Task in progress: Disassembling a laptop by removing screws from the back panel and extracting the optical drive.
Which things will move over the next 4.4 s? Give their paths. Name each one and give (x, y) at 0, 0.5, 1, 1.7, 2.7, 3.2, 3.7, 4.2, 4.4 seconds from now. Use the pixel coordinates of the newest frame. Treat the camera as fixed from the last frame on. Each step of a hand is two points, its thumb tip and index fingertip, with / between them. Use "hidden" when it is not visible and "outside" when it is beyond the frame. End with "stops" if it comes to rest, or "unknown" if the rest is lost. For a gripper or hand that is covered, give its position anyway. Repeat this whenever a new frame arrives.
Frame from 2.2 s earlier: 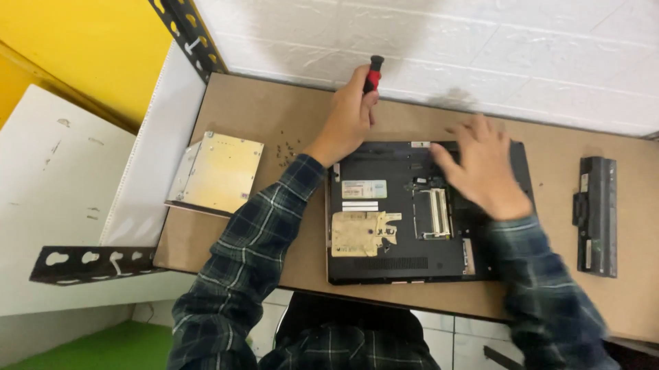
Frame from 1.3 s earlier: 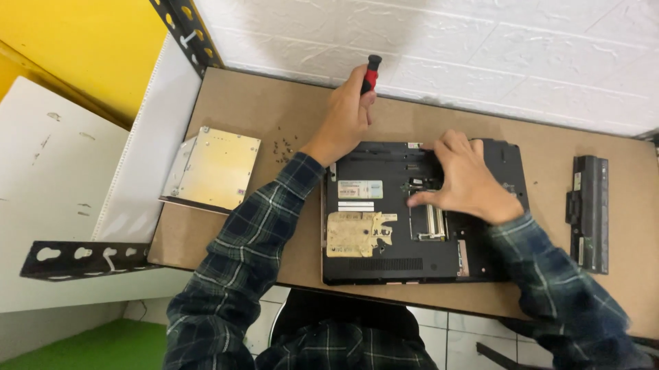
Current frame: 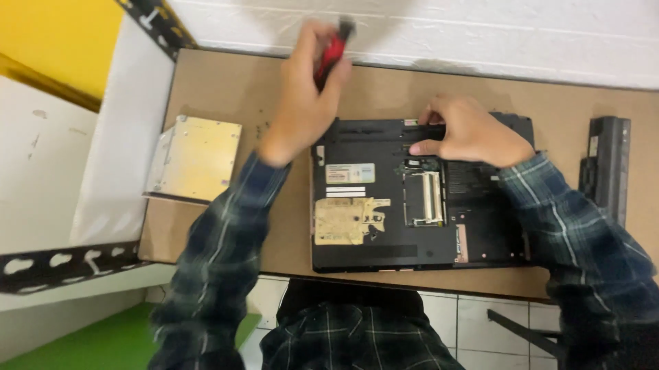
black and pink laptop: (426, 193) (418, 177) (421, 170) (420, 172) (417, 180) (413, 180) (416, 177) (422, 171) (424, 166)
red and black screwdriver: (328, 62) (289, 180) (302, 165) (297, 185) (295, 182) (295, 184) (298, 169) (300, 160) (299, 163)
left hand: (346, 58)/(340, 44) (319, 187)/(309, 176) (328, 168)/(314, 159) (326, 189)/(303, 195) (325, 189)/(309, 189) (323, 189)/(303, 193) (329, 178)/(309, 170) (324, 159)/(311, 157) (327, 159)/(309, 159)
right hand: (410, 151)/(423, 128) (521, 186)/(527, 185) (516, 207)/(525, 190) (512, 230)/(528, 215) (523, 236)/(527, 223) (522, 235)/(523, 226) (538, 228)/(527, 215) (530, 202)/(530, 181) (540, 203)/(539, 173)

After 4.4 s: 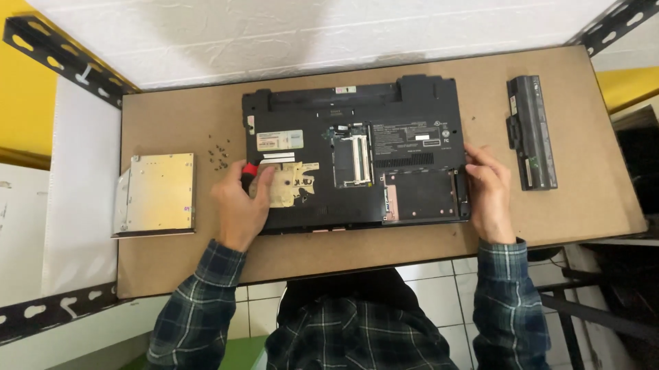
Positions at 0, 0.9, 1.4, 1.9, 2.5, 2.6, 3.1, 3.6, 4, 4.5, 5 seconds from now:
black and pink laptop: (355, 154) (345, 140) (351, 144) (347, 143) (347, 146) (346, 147) (342, 157) (339, 160) (336, 165) (344, 154) (352, 160)
red and black screwdriver: (248, 176) (230, 179) (234, 172) (233, 172) (228, 180) (224, 186) (215, 193) (215, 189) (210, 195) (213, 195) (222, 199)
left hand: (272, 167)/(258, 170) (251, 164)/(241, 166) (249, 161)/(245, 171) (246, 162)/(244, 174) (245, 169)/(238, 167) (240, 171)/(232, 167) (227, 176)/(222, 180) (226, 176)/(222, 175) (221, 180)/(212, 179) (228, 176)/(218, 181) (239, 176)/(229, 179)
right hand: (462, 165)/(458, 140) (475, 169)/(464, 123) (493, 199)/(484, 130) (503, 216)/(499, 135) (485, 204)/(493, 143) (474, 197)/(488, 144) (473, 216)/(495, 160) (478, 231)/(504, 173) (473, 227)/(500, 177) (468, 214)/(481, 159) (423, 161)/(460, 140)

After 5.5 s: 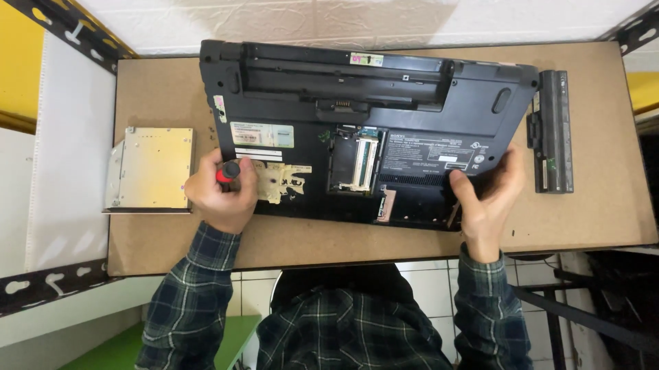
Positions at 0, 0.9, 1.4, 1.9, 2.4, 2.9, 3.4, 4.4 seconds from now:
black and pink laptop: (364, 144) (359, 141) (358, 144) (358, 147) (359, 142) (361, 140) (380, 157) (385, 151)
red and black screwdriver: (224, 177) (224, 180) (225, 182) (225, 186) (227, 183) (228, 179) (250, 162) (231, 175)
left hand: (242, 155)/(235, 156) (237, 158)/(233, 160) (245, 161)/(235, 158) (243, 165)/(232, 167) (247, 164)/(235, 164) (248, 160)/(239, 159) (263, 157)/(260, 156) (252, 156)/(245, 167)
right hand: (447, 170)/(475, 145) (418, 173)/(486, 125) (421, 171)/(509, 124) (413, 165)/(503, 124) (420, 167)/(491, 108) (471, 141)/(466, 127) (515, 186)/(497, 152) (515, 165)/(521, 146)

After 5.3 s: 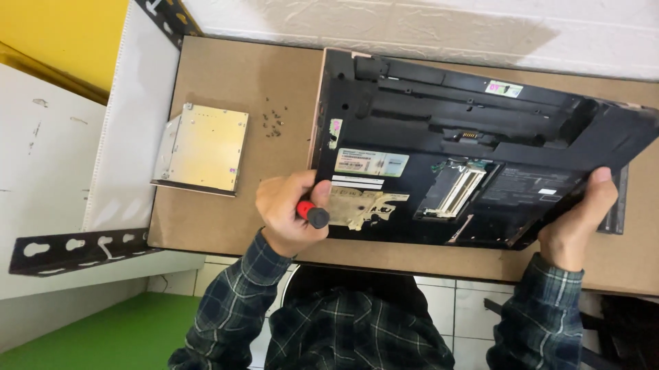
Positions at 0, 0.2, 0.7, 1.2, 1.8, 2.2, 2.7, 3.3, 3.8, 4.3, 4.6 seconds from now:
black and pink laptop: (465, 169) (465, 169) (464, 167) (466, 169) (466, 164) (463, 162) (462, 171) (470, 183) (461, 182) (463, 185) (469, 189)
red and black screwdriver: (306, 210) (304, 196) (281, 156) (324, 153) (322, 155) (308, 150) (312, 151) (309, 160) (304, 155) (314, 146) (315, 148)
left hand: (327, 186)/(323, 188) (322, 176)/(313, 186) (349, 157)/(287, 86) (354, 118)/(309, 96) (364, 129)/(304, 108) (356, 122)/(308, 123) (336, 143)/(311, 88) (343, 173)/(295, 122) (339, 178)/(298, 118) (335, 180)/(302, 122) (344, 181)/(304, 122)
right hand: (606, 172)/(593, 137) (612, 190)/(598, 169) (613, 210)/(625, 175) (612, 214)/(632, 172) (608, 208)/(628, 167) (601, 204)/(626, 167) (606, 216)/(635, 168) (609, 231)/(635, 173) (454, 163)/(435, 105) (384, 118)/(363, 128) (376, 115)/(371, 123)

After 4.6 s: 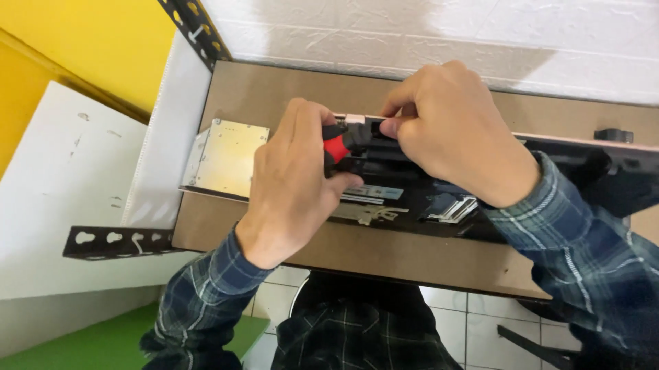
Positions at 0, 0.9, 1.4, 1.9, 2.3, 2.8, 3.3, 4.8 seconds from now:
black and pink laptop: (472, 188) (470, 172) (466, 174) (470, 179) (466, 186) (470, 183) (472, 175) (451, 191)
red and black screwdriver: (335, 150) (335, 99) (339, 190) (330, 188) (322, 183) (345, 158) (349, 150) (311, 168)
left hand: (359, 180)/(326, 126) (356, 155)/(330, 99) (369, 186)/(334, 172) (370, 192)/(337, 192) (380, 172)/(326, 131) (383, 154)/(329, 143) (381, 145)/(335, 138) (348, 183)/(341, 173)
right hand: (389, 122)/(385, 129) (388, 98)/(384, 101) (392, 97)/(383, 104) (392, 102)/(386, 114) (400, 109)/(392, 121) (409, 106)/(396, 117) (412, 98)/(398, 105) (342, 163)/(379, 135)

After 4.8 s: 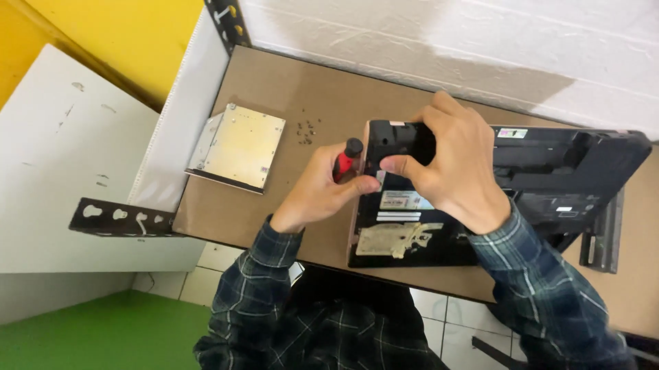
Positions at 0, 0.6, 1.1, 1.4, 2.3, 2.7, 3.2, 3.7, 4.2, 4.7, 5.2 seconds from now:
black and pink laptop: (484, 199) (459, 233) (457, 230) (459, 225) (470, 238) (465, 234) (465, 235) (482, 242) (511, 245) (459, 213) (449, 192)
red and black screwdriver: (343, 164) (358, 187) (356, 187) (353, 186) (361, 198) (358, 196) (360, 193) (372, 192) (412, 192) (363, 161) (337, 142)
left hand: (380, 182)/(372, 172) (412, 198)/(385, 189) (391, 196)/(380, 191) (389, 195)/(383, 192) (407, 204)/(398, 198) (401, 203)/(388, 199) (406, 198)/(395, 194) (414, 206)/(393, 200) (466, 203)/(440, 185) (389, 173)/(373, 178) (359, 135)/(353, 158)
right hand: (375, 162)/(413, 139) (406, 157)/(392, 146) (402, 197)/(403, 112) (409, 195)/(414, 122) (424, 204)/(420, 126) (414, 203)/(416, 126) (406, 184)/(416, 118) (429, 185)/(419, 126) (477, 181)/(455, 115) (398, 167)/(418, 104) (517, 182)/(538, 191)

